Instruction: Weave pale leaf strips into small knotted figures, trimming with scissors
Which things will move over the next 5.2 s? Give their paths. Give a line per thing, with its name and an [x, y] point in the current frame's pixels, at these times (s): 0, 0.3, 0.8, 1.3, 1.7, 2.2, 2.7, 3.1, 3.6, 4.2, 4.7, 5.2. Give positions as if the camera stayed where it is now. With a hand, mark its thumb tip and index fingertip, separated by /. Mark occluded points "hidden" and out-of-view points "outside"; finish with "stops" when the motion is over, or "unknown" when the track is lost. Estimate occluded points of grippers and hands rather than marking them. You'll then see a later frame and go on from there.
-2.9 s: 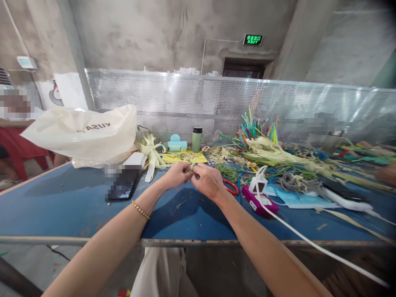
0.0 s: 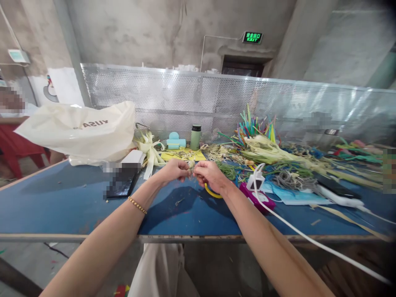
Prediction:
small knotted pale leaf figure: [191, 167] [191, 168] [190, 166] [182, 154] [188, 158] [192, 160] [191, 161] [192, 162] [192, 165] stops
left hand: [192, 175]/[188, 177] [194, 173]/[191, 173] [196, 169]/[188, 175] [189, 157]/[186, 160] [195, 164]/[194, 163] [194, 165]/[192, 169] [193, 170]/[192, 168] [193, 167]/[190, 170] [188, 170]/[189, 171] stops
right hand: [194, 172]/[196, 172] [192, 170]/[196, 172] [192, 169]/[195, 174] [196, 163]/[200, 168] [191, 165]/[192, 170] [196, 161]/[196, 165] [197, 160]/[197, 165] [195, 160]/[195, 165] [195, 168]/[199, 172] [195, 171]/[194, 171] [194, 173]/[193, 173] [195, 168]/[196, 168]

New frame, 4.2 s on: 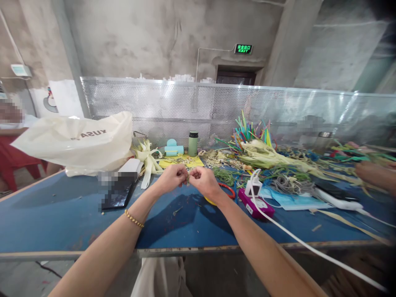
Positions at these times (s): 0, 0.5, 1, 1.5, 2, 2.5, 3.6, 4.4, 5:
small knotted pale leaf figure: [188, 175] [188, 174] [189, 173] [188, 172] [184, 167] [187, 166] [190, 174] [194, 175] [196, 173]
left hand: [186, 178]/[186, 180] [185, 180]/[186, 181] [184, 179]/[185, 180] [187, 173]/[187, 174] [186, 164]/[185, 166] [192, 173]/[188, 173] [193, 183]/[185, 185] [190, 176]/[189, 179] [183, 186]/[185, 188]
right hand: [192, 179]/[191, 179] [191, 180]/[190, 180] [191, 175]/[192, 175] [190, 177]/[193, 175] [192, 178]/[188, 176] [191, 173]/[191, 177] [191, 171]/[201, 177] [195, 167]/[207, 174] [196, 165]/[207, 173]

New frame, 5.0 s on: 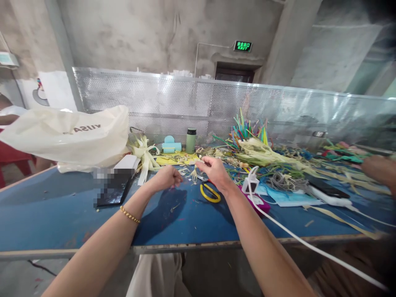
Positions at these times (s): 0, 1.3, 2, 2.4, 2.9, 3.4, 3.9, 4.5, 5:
small knotted pale leaf figure: [195, 170] [188, 166] [187, 165] [188, 171] [198, 165] [190, 173] [187, 172] [185, 169] [185, 170]
left hand: [180, 183]/[183, 185] [191, 164]/[188, 170] [192, 168]/[187, 172] [192, 168]/[192, 175] [193, 195]/[194, 196] [194, 180]/[189, 182] [193, 177]/[190, 178] [188, 165]/[185, 168] [185, 164]/[183, 166]
right hand: [194, 162]/[206, 170] [190, 162]/[193, 167] [195, 156]/[193, 164] [191, 164]/[197, 170] [198, 158]/[204, 166] [189, 168]/[196, 175] [188, 167]/[194, 172] [194, 157]/[195, 167] [184, 169]/[185, 174]

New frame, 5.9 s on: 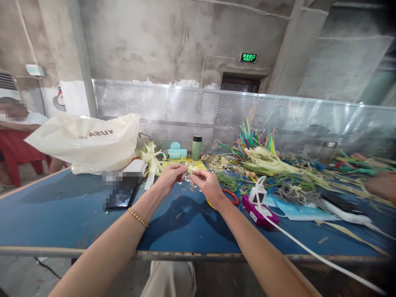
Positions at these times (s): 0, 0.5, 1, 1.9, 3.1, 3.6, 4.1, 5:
left hand: [190, 168]/[186, 174] [191, 170]/[186, 176] [190, 169]/[185, 174] [188, 169]/[183, 176] [188, 169]/[181, 175] [195, 177]/[190, 181] [194, 177]/[192, 178] [191, 173]/[184, 178]

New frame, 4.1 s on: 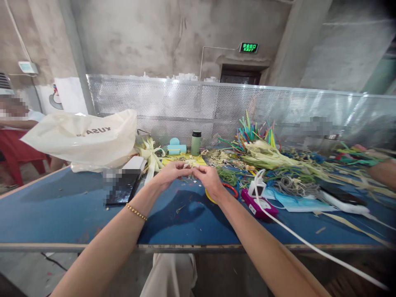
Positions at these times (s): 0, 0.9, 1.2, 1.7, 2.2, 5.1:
left hand: [193, 172]/[191, 173] [191, 168]/[184, 174] [187, 170]/[179, 174] [195, 177]/[186, 178] [195, 177]/[188, 179] [176, 166]/[176, 164]
right hand: [190, 169]/[190, 175] [188, 175]/[187, 177] [195, 176]/[194, 179] [189, 171]/[191, 173] [196, 163]/[197, 171] [176, 213]/[176, 217]

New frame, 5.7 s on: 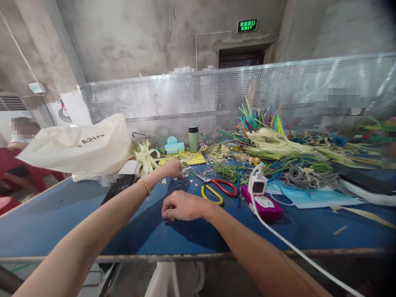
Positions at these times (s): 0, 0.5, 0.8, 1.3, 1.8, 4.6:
scissors with red and yellow handles: [212, 184] [212, 184] [212, 184] [212, 184] [212, 184] [201, 155]
left hand: [182, 177]/[180, 175] [179, 169]/[180, 170] [186, 165]/[194, 160] [198, 171]/[192, 169] [176, 160]/[178, 161] [184, 179]/[183, 179]
right hand: [165, 217]/[166, 221] [165, 217]/[166, 221] [166, 216]/[166, 220] [168, 216]/[165, 220] [166, 215]/[166, 220] [198, 159]/[200, 151]

